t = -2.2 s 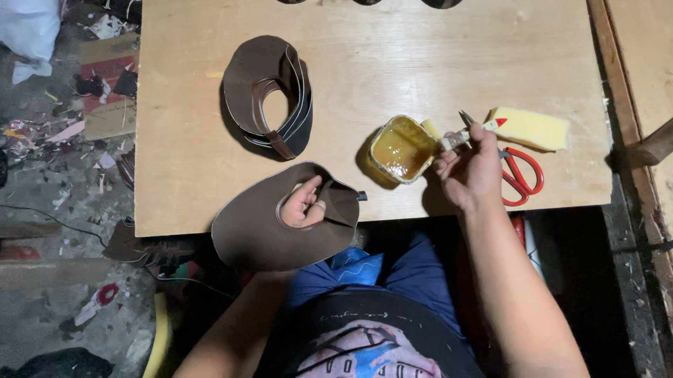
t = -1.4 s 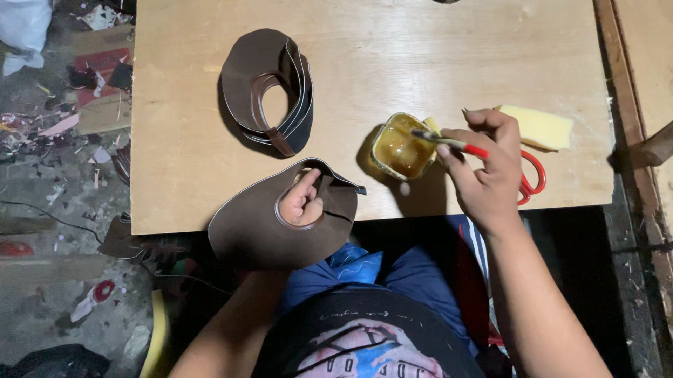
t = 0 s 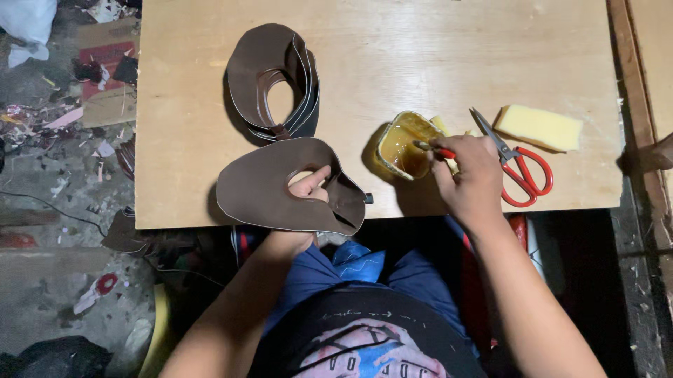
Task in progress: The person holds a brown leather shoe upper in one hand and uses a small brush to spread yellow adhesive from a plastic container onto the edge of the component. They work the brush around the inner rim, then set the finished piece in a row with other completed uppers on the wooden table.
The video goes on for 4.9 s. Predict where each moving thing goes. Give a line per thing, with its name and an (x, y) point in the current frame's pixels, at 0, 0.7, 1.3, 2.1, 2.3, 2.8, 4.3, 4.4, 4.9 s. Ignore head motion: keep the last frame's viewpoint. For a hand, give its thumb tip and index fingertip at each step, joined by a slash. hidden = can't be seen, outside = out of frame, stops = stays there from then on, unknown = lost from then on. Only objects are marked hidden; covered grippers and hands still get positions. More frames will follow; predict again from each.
small brush with red-tipped handle: (436, 150) (378, 199) (356, 187) (370, 188) (364, 188) (362, 204) (380, 216) (371, 219) (375, 219)
brown leather shoe upper: (290, 187) (290, 192) (286, 191) (296, 204) (295, 203) (290, 207) (292, 225) (294, 226) (293, 219)
left hand: (328, 193)/(332, 167) (327, 193)/(333, 169) (325, 194)/(334, 172) (337, 201)/(338, 170) (334, 202)/(343, 180) (326, 204)/(330, 175) (328, 198)/(328, 199) (329, 195)/(329, 196) (326, 193)/(330, 192)
right hand: (432, 157)/(437, 145) (379, 210)/(379, 195) (359, 206)/(358, 192) (379, 190)/(378, 182) (383, 190)/(379, 181) (370, 213)/(370, 202) (387, 223)/(385, 217) (383, 229)/(381, 221) (385, 224)/(383, 215)

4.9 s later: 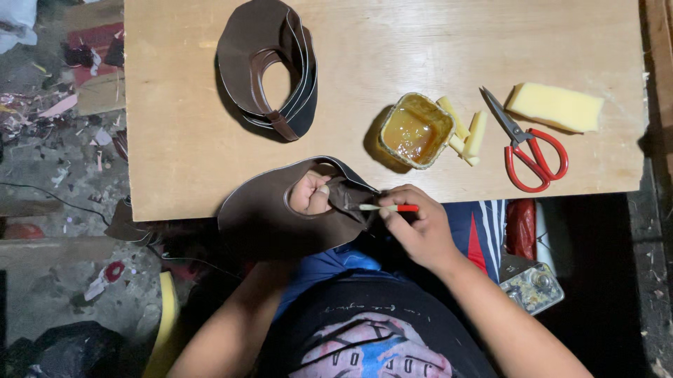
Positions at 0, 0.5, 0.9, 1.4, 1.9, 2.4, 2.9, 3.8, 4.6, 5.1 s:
small brush with red-tipped handle: (379, 208) (368, 193) (365, 207) (378, 191) (384, 218) (397, 220) (383, 207) (383, 181) (436, 136) (440, 179)
brown leather shoe upper: (294, 208) (293, 200) (293, 199) (296, 206) (298, 219) (302, 221) (302, 213) (303, 183) (301, 174) (295, 174)
left hand: (327, 180)/(332, 179) (319, 183)/(326, 182) (322, 183)/(328, 184) (330, 181)/(337, 179) (331, 193)/(336, 194) (332, 191)/(336, 191) (342, 191)/(344, 187) (335, 180)/(336, 178) (325, 172)/(323, 164) (322, 168)/(321, 161)
right hand: (389, 212)/(387, 203) (377, 201)/(376, 191) (372, 218)/(368, 209) (384, 203)/(382, 193) (395, 224)/(392, 219) (400, 224)/(397, 218) (393, 206)/(391, 204) (405, 181)/(397, 175) (436, 145)/(443, 137) (454, 182)/(452, 170)

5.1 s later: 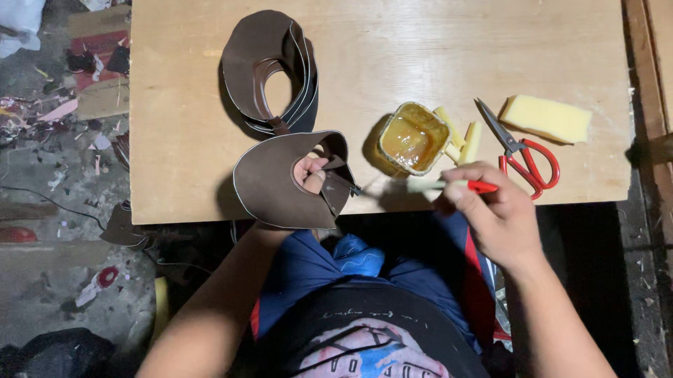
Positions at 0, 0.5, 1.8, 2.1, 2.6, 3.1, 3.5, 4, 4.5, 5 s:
small brush with red-tipped handle: (436, 186) (343, 188) (371, 211) (427, 156) (349, 190) (347, 192) (362, 193) (402, 176) (427, 185) (363, 189)
brown leather shoe upper: (294, 180) (300, 186) (312, 155) (311, 154) (311, 152) (313, 153) (314, 160) (318, 162) stops
left hand: (321, 174)/(320, 168) (326, 173)/(330, 161) (333, 169)/(327, 175) (333, 168)/(328, 169) (327, 160)/(328, 169) (328, 161)/(328, 166) (330, 163)/(326, 166) (334, 170)/(328, 171) (334, 163)/(329, 169) (336, 168)/(330, 171)
right hand: (450, 189)/(448, 177) (354, 214)/(354, 204) (376, 226)/(376, 217) (431, 156)/(435, 148) (364, 228)/(353, 207) (352, 228)/(348, 210) (362, 239)/(359, 217) (407, 201)/(408, 194) (439, 192)/(437, 185) (369, 230)/(365, 208)

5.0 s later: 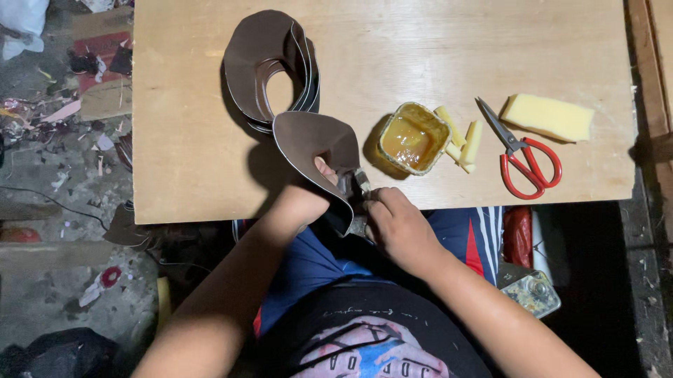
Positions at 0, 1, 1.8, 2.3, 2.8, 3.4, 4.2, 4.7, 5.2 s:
small brush with red-tipped handle: (365, 188) (362, 193) (380, 204) (375, 215) (372, 218) (367, 211) (384, 179) (366, 216) (371, 219)
brown leather shoe upper: (318, 165) (305, 199) (308, 203) (314, 203) (315, 197) (308, 171) (315, 170) (304, 179) (307, 188)
left hand: (337, 168)/(332, 171) (334, 178)/(343, 172) (334, 179)/(344, 174) (337, 182)/(341, 177) (340, 180)/(346, 167) (331, 177)/(331, 175) (334, 176)/(328, 172) (330, 184)/(330, 180) (331, 185)/(333, 183)
right hand: (370, 229)/(367, 207) (371, 219)/(368, 210) (393, 210)/(391, 205) (375, 219)/(373, 212) (373, 219)/(375, 215) (370, 217)/(371, 210) (384, 192)/(388, 184) (370, 236)/(375, 226) (380, 240)/(378, 230)

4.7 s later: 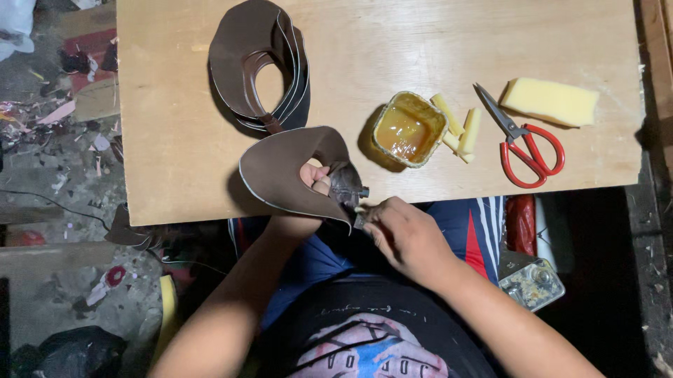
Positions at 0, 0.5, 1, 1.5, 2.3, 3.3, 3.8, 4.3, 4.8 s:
small brush with red-tipped handle: (363, 211) (368, 214) (436, 211) (477, 178) (635, 1) (501, 220) (489, 231) (380, 211) (407, 190)
brown leather shoe upper: (301, 174) (303, 183) (314, 202) (391, 199) outside stops
brown leather shoe upper: (257, 63) (257, 63) (257, 63) (257, 63) (257, 63) (257, 63) (257, 67) (282, 56) (285, 197)
left hand: (326, 178)/(327, 175) (328, 179)/(329, 178) (339, 200)/(346, 189) (348, 197)/(362, 185) (307, 197)/(293, 163) (305, 173)/(289, 150) (276, 101)/(274, 100) (315, 164)/(312, 152) (311, 195)/(310, 189)
right hand: (368, 231)/(373, 220) (378, 235)/(376, 225) (466, 211)/(456, 207) (451, 175)/(450, 164) outside (561, 200)/(536, 202) (570, 186)/(538, 209) (409, 200)/(393, 170) (377, 189)/(368, 176)

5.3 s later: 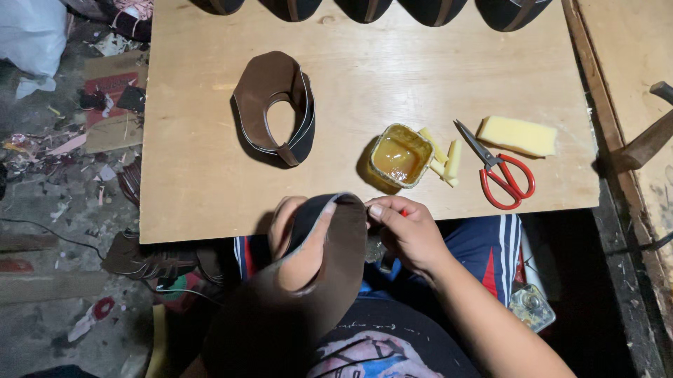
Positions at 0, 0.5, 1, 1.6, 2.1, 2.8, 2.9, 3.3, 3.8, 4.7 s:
small brush with red-tipped handle: (407, 204) (414, 200) (435, 161) (414, 157) (411, 217) (386, 223) (388, 218) (384, 208) (367, 214) (378, 228)
brown leather shoe upper: (294, 281) (285, 261) (275, 239) (286, 234) (285, 244) (298, 250) (294, 244) (299, 230) (298, 230) (296, 239)
left hand: (324, 208)/(314, 210) (337, 227)/(354, 218) (315, 213)/(324, 193) (326, 212)/(334, 189) (325, 218)/(333, 207) (340, 226)/(341, 194) (335, 228)/(339, 196) (339, 230)/(359, 203) (335, 233)/(349, 216) (339, 240)/(362, 210)
right hand: (377, 209)/(366, 210) (389, 197)/(381, 203) (436, 166)/(430, 139) (413, 166)/(414, 152) (425, 225)/(418, 213) (395, 224)/(392, 216) (399, 217)/(396, 208) (392, 214)/(392, 204) (372, 231)/(374, 217) (379, 240)/(381, 226)

